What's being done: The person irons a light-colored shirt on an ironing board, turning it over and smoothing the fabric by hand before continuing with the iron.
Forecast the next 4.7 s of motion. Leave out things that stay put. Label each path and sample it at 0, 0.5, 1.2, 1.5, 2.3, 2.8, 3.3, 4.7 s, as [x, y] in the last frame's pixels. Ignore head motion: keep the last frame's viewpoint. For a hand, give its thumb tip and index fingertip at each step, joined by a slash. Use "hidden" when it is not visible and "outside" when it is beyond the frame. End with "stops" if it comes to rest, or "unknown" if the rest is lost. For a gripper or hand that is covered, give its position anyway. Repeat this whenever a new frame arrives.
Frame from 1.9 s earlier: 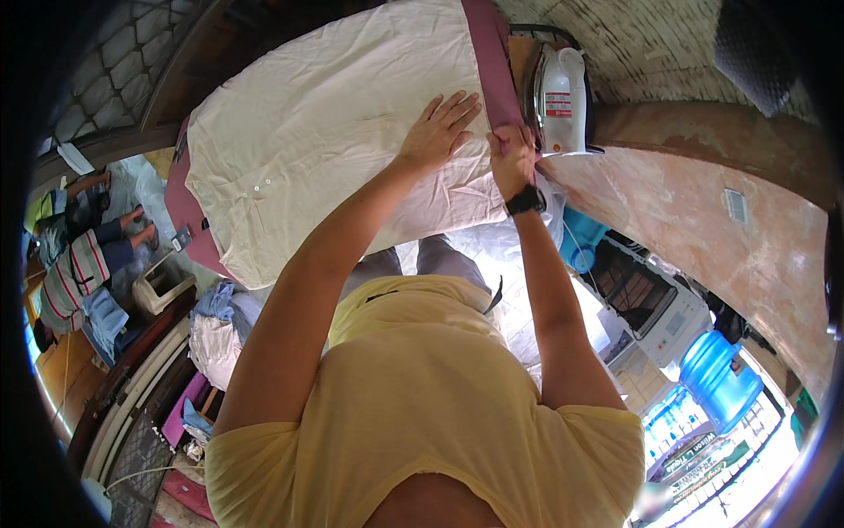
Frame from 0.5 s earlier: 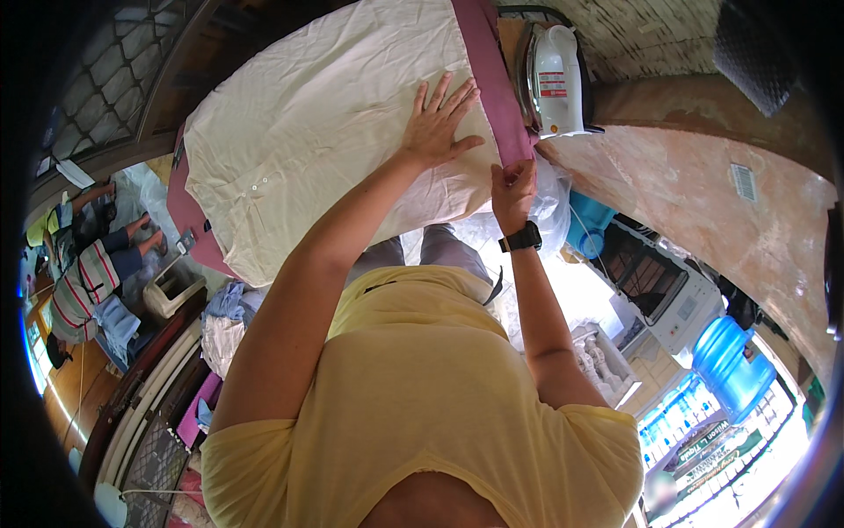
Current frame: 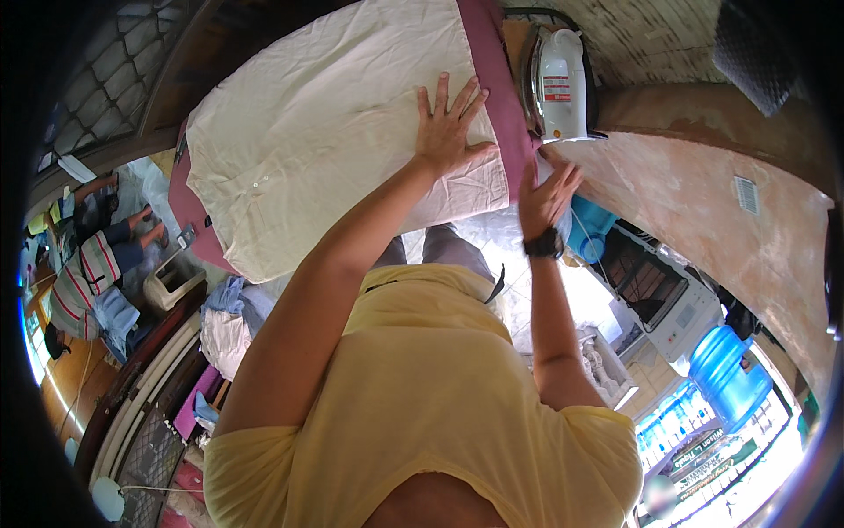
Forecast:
white and chrome clothes iron: [559, 86] [568, 103] [491, 174] [493, 183] [493, 177] [476, 164] [472, 157] [370, 183]
cream buttoned shirt: [340, 132] [347, 128] [338, 127] [340, 123] [342, 126] [338, 127] [327, 143] [327, 143]
left hand: [495, 148]/[485, 92] [473, 99]/[484, 77] [478, 95]/[478, 83] [476, 95]/[479, 84] [472, 95]/[477, 84] [477, 94]/[479, 82] [310, 171]/[299, 163] [298, 209]/[290, 189]
right hand: [529, 157]/[555, 156] [559, 60]/[584, 79] [480, 163]/[507, 175] [485, 171]/[508, 178] [483, 175]/[512, 176] [460, 194]/[481, 162] [460, 185]/[480, 158] [361, 189]/[378, 189]

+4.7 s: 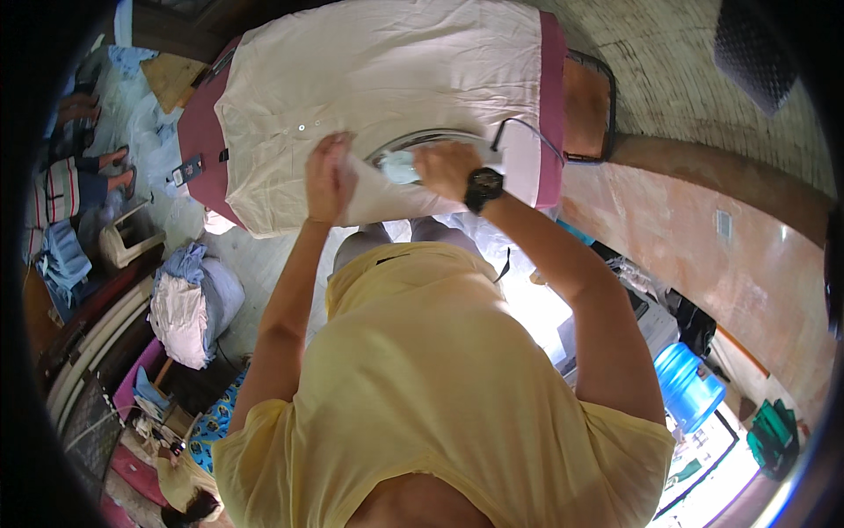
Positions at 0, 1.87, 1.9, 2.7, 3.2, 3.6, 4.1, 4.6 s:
white and chrome clothes iron: [422, 158] [527, 189] [527, 191] [532, 192] [539, 141] [533, 136] [537, 135] [536, 128]
cream buttoned shirt: [376, 112] [404, 95] [405, 94] [414, 96] [391, 95] [390, 97] [383, 101] [383, 101]
left hand: [337, 165]/[341, 141] [522, 118]/[524, 113] [522, 118]/[525, 113] [519, 139]/[531, 126] [522, 71]/[528, 68] [525, 71]/[530, 67] [518, 59]/[522, 55] [488, 88]/[485, 84]
right hand: [420, 159]/[430, 165] [532, 167]/[533, 181] [532, 167]/[535, 180] [533, 175]/[536, 189] [534, 126]/[548, 141] [530, 123]/[542, 139] [532, 110]/[548, 124] [535, 101]/[546, 119]

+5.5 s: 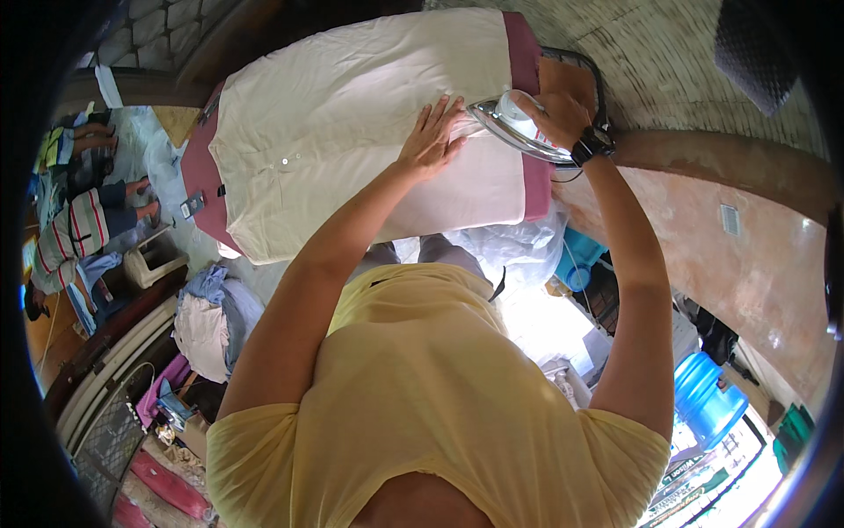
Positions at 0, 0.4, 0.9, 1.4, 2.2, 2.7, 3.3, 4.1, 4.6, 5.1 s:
white and chrome clothes iron: [521, 125] [512, 119] [500, 115] [502, 114] [487, 113] [477, 112] [477, 114] [480, 116] [485, 114] [478, 114]
left hand: [466, 140]/[469, 113] [449, 116]/[446, 92] [424, 106]/[424, 100] [424, 106]/[422, 101] [427, 131]/[425, 103] [412, 127]/[409, 101] [258, 168]/[245, 172] [233, 162]/[229, 167] [239, 162]/[236, 163] [239, 160]/[237, 163]
right hand: [517, 98]/[536, 124] [512, 98]/[519, 108] [494, 95]/[503, 101] [494, 98]/[509, 99] [472, 114]/[489, 96] [462, 114]/[475, 94] [463, 111]/[481, 97] [474, 127]/[494, 105] [479, 124]/[499, 104] [470, 122]/[493, 103]

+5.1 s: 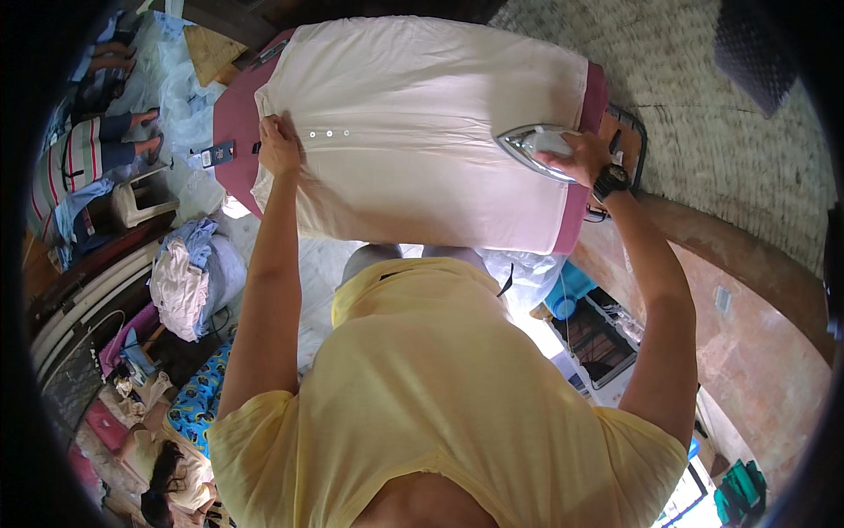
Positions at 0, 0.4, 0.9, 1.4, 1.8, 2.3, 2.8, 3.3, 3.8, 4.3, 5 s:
white and chrome clothes iron: [543, 150] [522, 145] [510, 142] [487, 139] [459, 132] [512, 144] [476, 144] [452, 135] [408, 131] [455, 136] [389, 125]
right hand: [537, 157]/[558, 144] [511, 154]/[529, 135] [492, 148]/[519, 132] [475, 154]/[491, 132] [464, 118]/[475, 131] [526, 132]/[530, 139] [462, 154]/[489, 138] [434, 145]/[466, 133] [381, 134]/[418, 126] [462, 129]/[468, 130] [381, 111]/[398, 128]

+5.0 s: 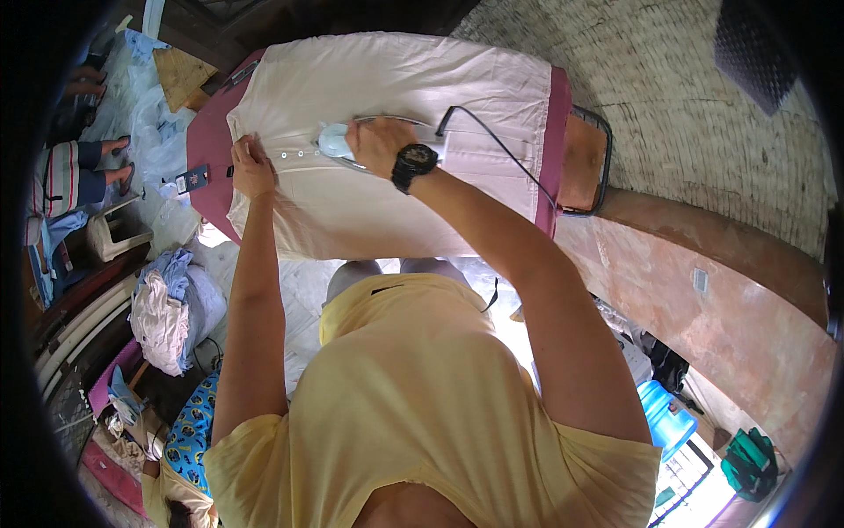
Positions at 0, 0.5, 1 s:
white and chrome clothes iron: [363, 144] [451, 154] [362, 142]
right hand: [354, 130]/[371, 146] [460, 136]/[470, 148] [360, 124]/[378, 138]

